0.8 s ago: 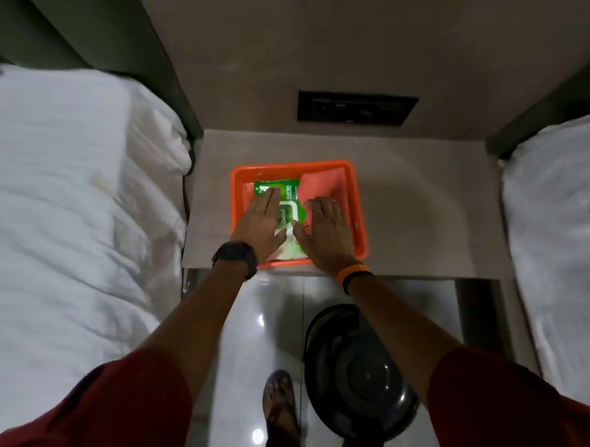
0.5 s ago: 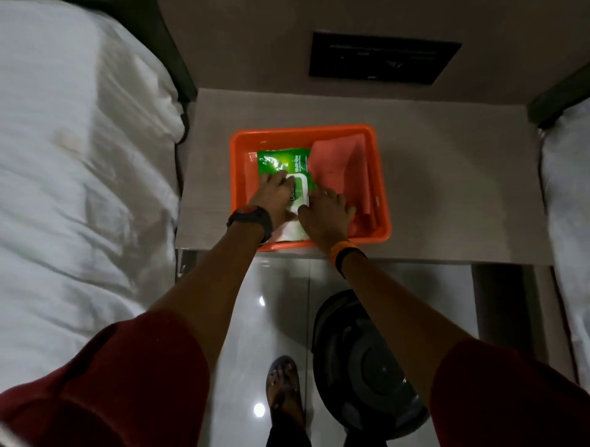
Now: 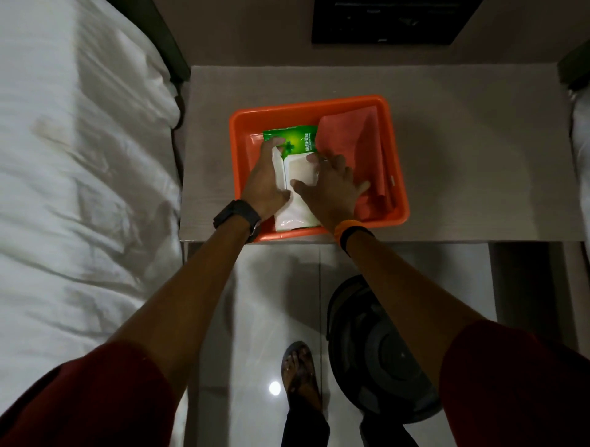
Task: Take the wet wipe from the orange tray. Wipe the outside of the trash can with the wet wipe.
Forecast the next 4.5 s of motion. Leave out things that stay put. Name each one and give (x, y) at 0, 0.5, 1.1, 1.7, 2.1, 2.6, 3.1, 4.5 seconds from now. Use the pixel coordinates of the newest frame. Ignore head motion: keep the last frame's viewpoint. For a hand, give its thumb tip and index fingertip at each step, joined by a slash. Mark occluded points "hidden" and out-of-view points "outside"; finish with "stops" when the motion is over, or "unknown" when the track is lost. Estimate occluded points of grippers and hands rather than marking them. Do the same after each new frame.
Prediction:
white wet wipe: hidden (319, 172) (360, 191) (421, 274) (462, 329) (496, 359) (500, 347) (418, 308)
left hand: (291, 196)/(280, 142) (300, 192)/(294, 144) (302, 208)/(301, 185) (414, 276)/(416, 259) (474, 339)/(480, 338) (491, 340)/(491, 344) (451, 390)/(459, 356) (383, 408)/(397, 399)
right hand: (295, 187)/(311, 165) (319, 177)/(324, 176) (366, 189)/(372, 179) (430, 272)/(422, 263) (485, 327)/(464, 327) (501, 355)/(496, 344) (504, 357)/(498, 350) (421, 310)/(413, 300)

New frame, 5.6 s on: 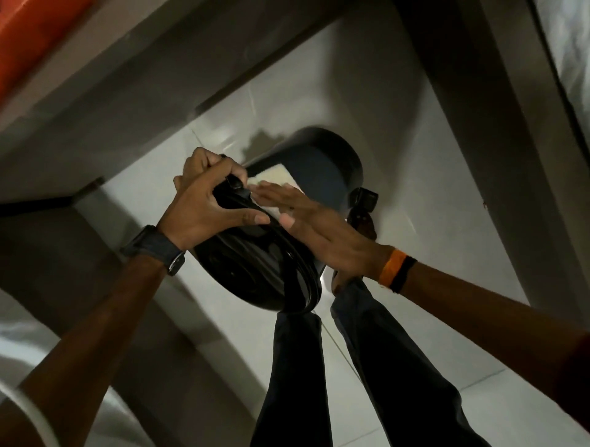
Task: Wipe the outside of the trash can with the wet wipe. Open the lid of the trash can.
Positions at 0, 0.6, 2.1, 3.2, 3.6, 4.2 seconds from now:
white wet wipe: (275, 187) (304, 198) (362, 154) (354, 199) (341, 227) (372, 237)
black pedal trash can: (281, 221) (285, 207) (282, 203) (269, 194) (262, 159) (274, 180)
left hand: (271, 217)/(251, 186) (286, 176)/(264, 199) (244, 127)/(227, 160) (334, 168)/(303, 179) (325, 210)/(286, 153) (352, 229)/(304, 186)
right hand: (279, 220)/(255, 197) (308, 229)/(291, 194) (342, 180)/(342, 153) (355, 199)/(357, 190) (348, 223)/(347, 211) (378, 238)/(375, 228)

